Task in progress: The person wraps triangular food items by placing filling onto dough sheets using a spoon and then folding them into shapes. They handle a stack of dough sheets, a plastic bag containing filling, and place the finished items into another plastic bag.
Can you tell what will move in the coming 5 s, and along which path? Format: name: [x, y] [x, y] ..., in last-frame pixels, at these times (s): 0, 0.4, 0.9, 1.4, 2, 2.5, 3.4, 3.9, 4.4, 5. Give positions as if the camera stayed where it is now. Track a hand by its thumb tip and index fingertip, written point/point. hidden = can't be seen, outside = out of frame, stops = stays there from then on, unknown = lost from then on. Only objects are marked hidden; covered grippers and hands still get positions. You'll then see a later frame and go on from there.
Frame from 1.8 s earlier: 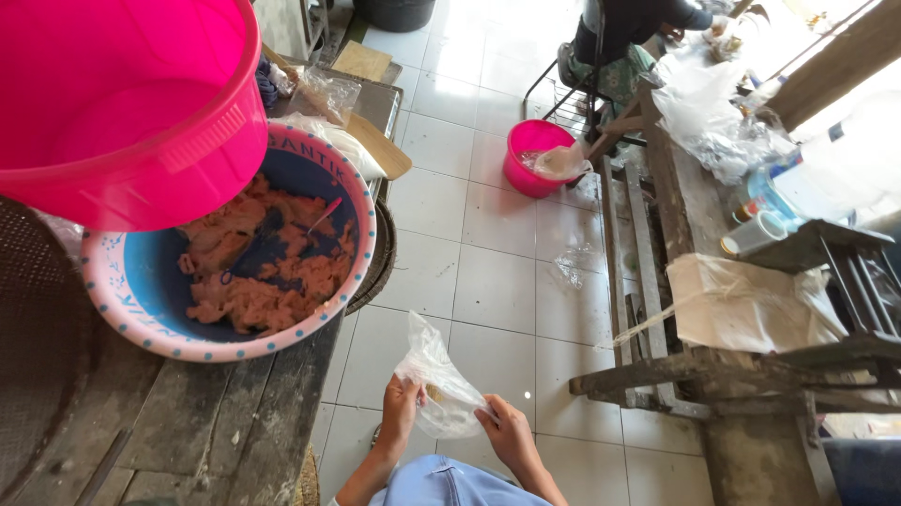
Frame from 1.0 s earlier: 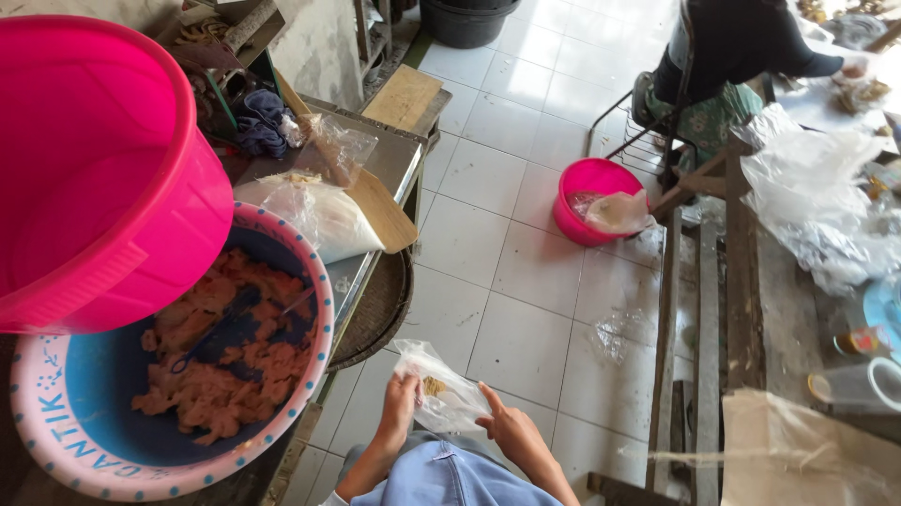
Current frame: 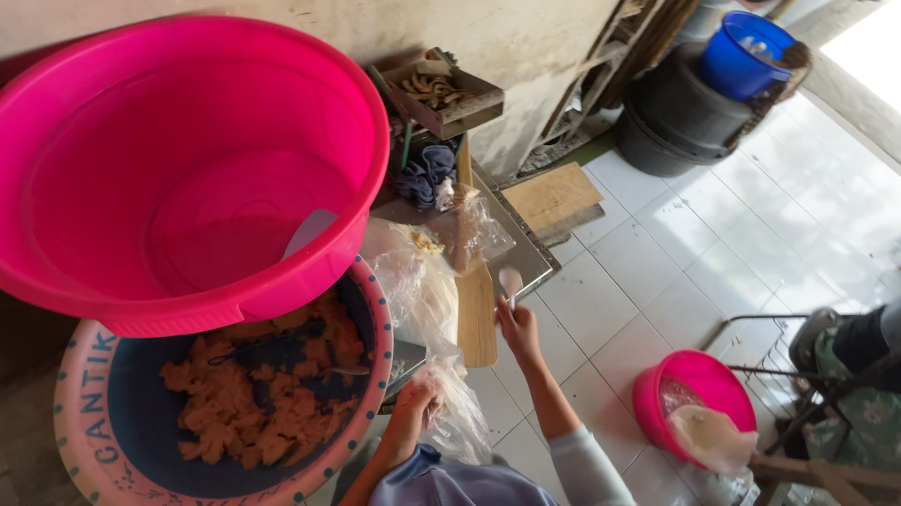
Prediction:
wide-mouthed translucent filling bag: [453, 410] [467, 355] [470, 324] [451, 381] outside outside hidden hidden hidden hidden
white plastic spoon: [511, 287] [475, 198] [457, 161] [526, 212] outside outside outside outside outside outside
narrow clear bag of filling: [474, 232] [474, 232] [474, 232] [467, 221] outside outside outside hidden hidden hidden
left hand: [432, 387]/[435, 396] [434, 366]/[443, 367] [444, 369]/[451, 367] [432, 409]/[409, 393] outside outside outside outside unknown
right hand: [498, 299]/[493, 316] [464, 207]/[474, 194] [459, 177]/[463, 165] [475, 209]/[474, 183] outside outside outside outside outside outside

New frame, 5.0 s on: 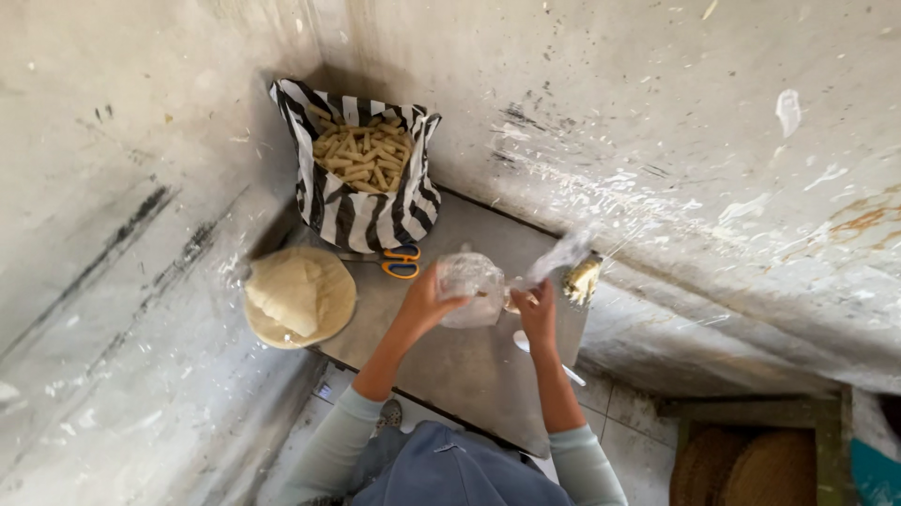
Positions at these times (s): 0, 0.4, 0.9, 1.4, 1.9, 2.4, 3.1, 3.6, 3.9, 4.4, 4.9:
wide-mouthed translucent filling bag: [469, 290] [453, 283] [452, 301] [462, 273] [427, 267] [415, 231] stops
narrow clear bag of filling: [542, 274] [518, 240] [518, 240] [518, 240] [515, 234] [504, 228] [442, 338] [442, 314] [438, 298] [441, 294] [452, 290]
left hand: [470, 296]/[456, 270] [442, 287]/[446, 288] [425, 313]/[432, 304] [438, 270]/[446, 270] [412, 300]/[404, 290] [436, 297]/[432, 268] [442, 302]/[448, 296] [442, 267]/[442, 237] [425, 271]/[435, 264] [422, 273]/[417, 259] [434, 295]/[420, 271]
right hand: [518, 293]/[536, 281] [493, 293]/[493, 287] [515, 310]/[506, 303] [502, 270]/[491, 269] [502, 251]/[541, 240] [535, 249]/[534, 247] [438, 355]/[442, 322] [449, 333]/[438, 322] [440, 317]/[439, 294] [440, 286]/[449, 266] [491, 302]/[502, 292]

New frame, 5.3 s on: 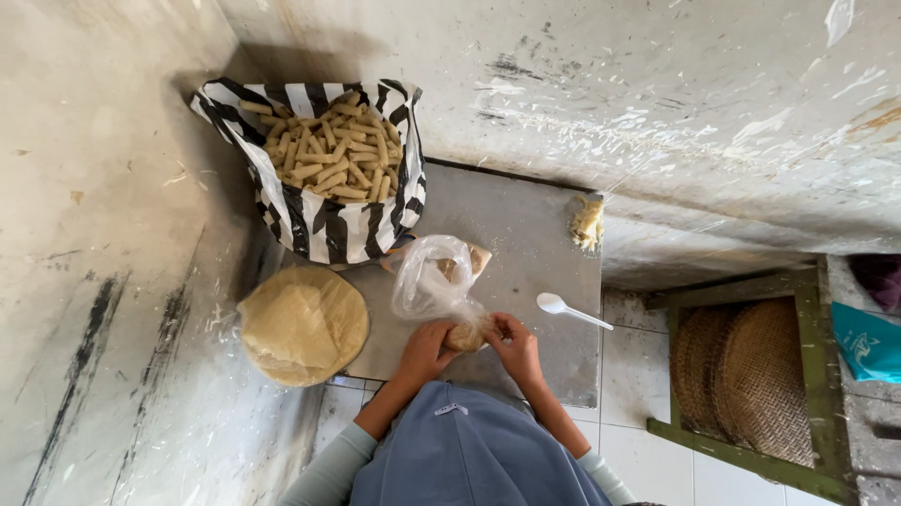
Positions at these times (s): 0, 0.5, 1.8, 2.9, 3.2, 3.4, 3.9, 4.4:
narrow clear bag of filling: [462, 325] [437, 322] [412, 309] [412, 310] [408, 317] [419, 304] stops
left hand: [460, 352]/[453, 325] [423, 332]/[446, 336] [372, 323]/[387, 333] [392, 322]/[418, 334] [427, 331]/[395, 307] [411, 322]/[404, 307] [384, 326]/[383, 319] [376, 331]/[380, 327]
right hand: [486, 331]/[495, 310] [440, 265]/[444, 251] [455, 261]/[454, 254] [428, 291]/[428, 290] [422, 303]/[416, 296] [441, 291]/[434, 265] [478, 257]/[472, 251] [470, 263]/[465, 256]

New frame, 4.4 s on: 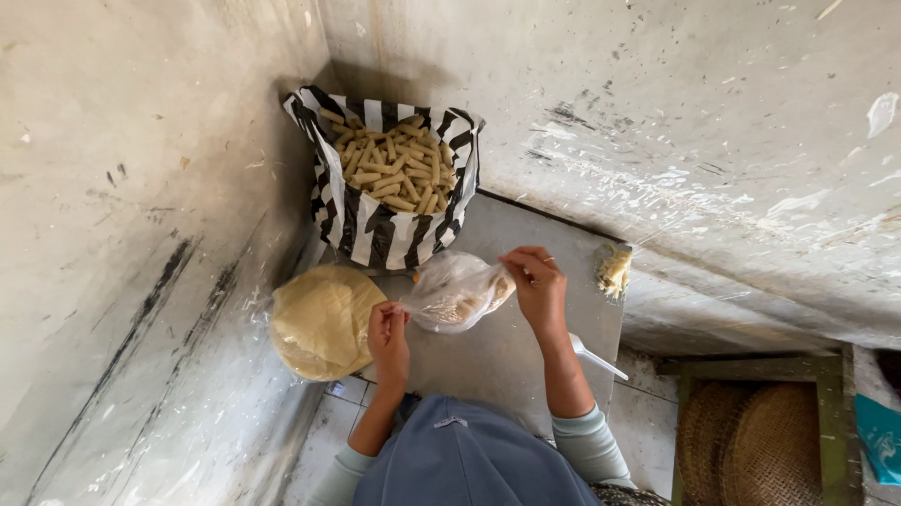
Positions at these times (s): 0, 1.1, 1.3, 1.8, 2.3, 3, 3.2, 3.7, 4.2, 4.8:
wide-mouthed translucent filling bag: [456, 287] [474, 304] [474, 305] [479, 311] [472, 315] [468, 319] [471, 324] [465, 306] [452, 307] [455, 303]
narrow clear bag of filling: [452, 297] [476, 293] [474, 294] [451, 305] [457, 290] [491, 279] [482, 286] [522, 285] [521, 297] [527, 294]
left hand: [398, 309]/[401, 307] [455, 311]/[448, 312] [455, 316]/[444, 310] [455, 320]/[440, 300] [441, 309]/[441, 300] [446, 324]/[426, 309] [450, 314]/[432, 292] [448, 292]/[446, 286] [408, 321]/[414, 317] [435, 319]/[424, 305]
right hand: [504, 265]/[501, 257] [490, 284]/[482, 274] [488, 283]/[483, 272] [510, 278]/[500, 242] [498, 294]/[498, 262] [488, 279]/[487, 268] [485, 289]/[483, 276] [492, 292]/[497, 278] [498, 290]/[499, 277] [506, 296]/[503, 283]

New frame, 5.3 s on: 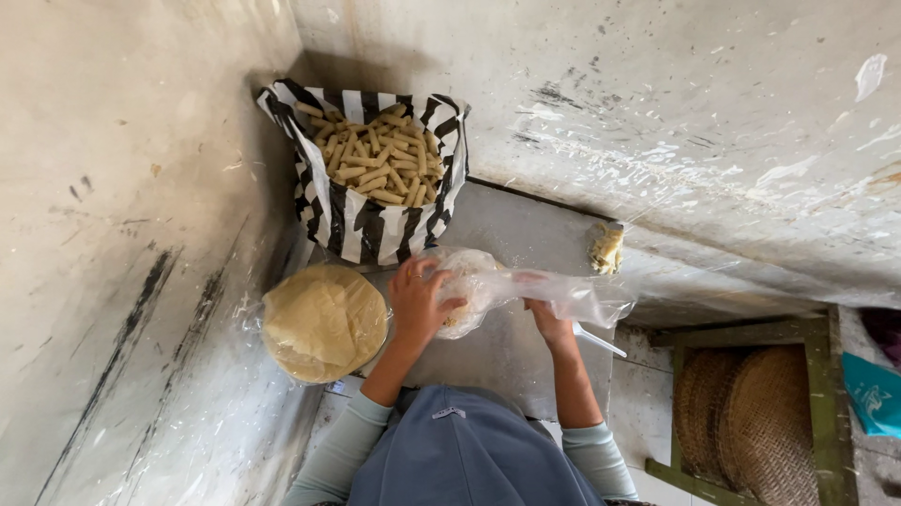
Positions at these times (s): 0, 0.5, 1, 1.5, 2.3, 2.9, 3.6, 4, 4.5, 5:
wide-mouthed translucent filling bag: [463, 294] [455, 289] [449, 295] [428, 283] [449, 242] [455, 212] [455, 212] [456, 237] [496, 270] [528, 255]
narrow clear bag of filling: [555, 292] [517, 327] [532, 303] [543, 281] [630, 393] [613, 326] hidden hidden hidden hidden
left hand: [460, 301]/[443, 289] [439, 303]/[439, 286] [447, 307]/[430, 272] [393, 297]/[388, 284] [401, 271]/[392, 256] [404, 256]/[393, 248] [433, 231]/[404, 214] [437, 231]/[427, 229] [448, 256]/[461, 255] [491, 230]/[496, 234]
right hand: [523, 289]/[518, 279] [505, 297]/[494, 281] [497, 285]/[495, 278] [528, 285]/[523, 283] [630, 412]/[636, 404] [583, 330]/[580, 331] [677, 285]/[683, 287] [479, 242]/[485, 233] [546, 257]/[540, 259] [569, 242]/[553, 245]

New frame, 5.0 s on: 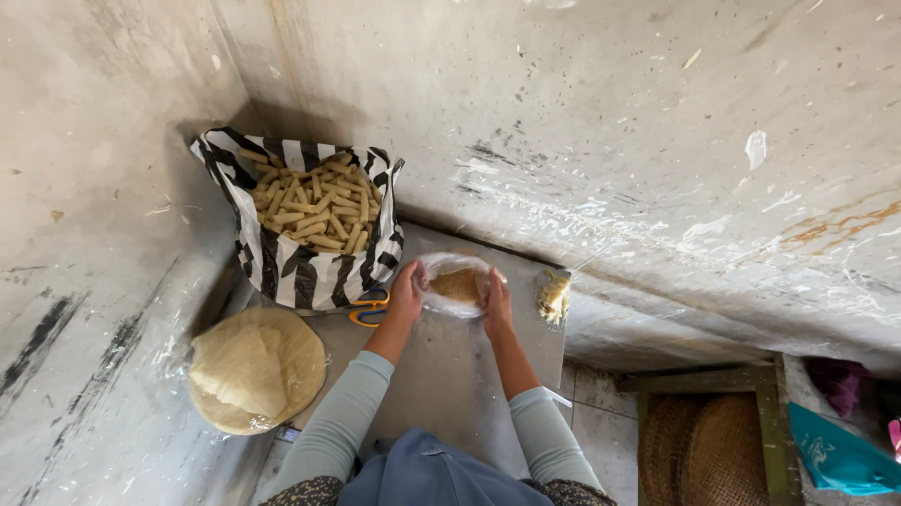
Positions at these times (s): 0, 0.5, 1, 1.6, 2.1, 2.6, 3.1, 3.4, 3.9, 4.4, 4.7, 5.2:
wide-mouthed translucent filling bag: [455, 284] [451, 264] [432, 250] [445, 201] stops
stack of dough sheets in clear plastic: [256, 370] [256, 370] [256, 370] [256, 370] [256, 370] [271, 265] [266, 261] [275, 248] [272, 257] [260, 269] [270, 268] [253, 271]
left hand: [415, 256]/[420, 260] [423, 285]/[405, 273] [397, 317]/[389, 305] [372, 304]/[363, 291] [249, 317]/[210, 326] [300, 315]/[312, 320] [386, 318]/[365, 304] [391, 300]/[381, 298] [402, 295]/[398, 289] [405, 306]/[402, 302] stops
right hand: [498, 269]/[482, 271] [488, 229]/[486, 229] [452, 223]/[452, 216] [463, 197]/[472, 174] [357, 281]/[352, 274] [341, 292]/[337, 261] [457, 244]/[460, 239] [427, 295]/[421, 292] [325, 272]/[326, 243] [316, 280]/[330, 257] [331, 278]/[346, 250] [326, 279]/[341, 253]

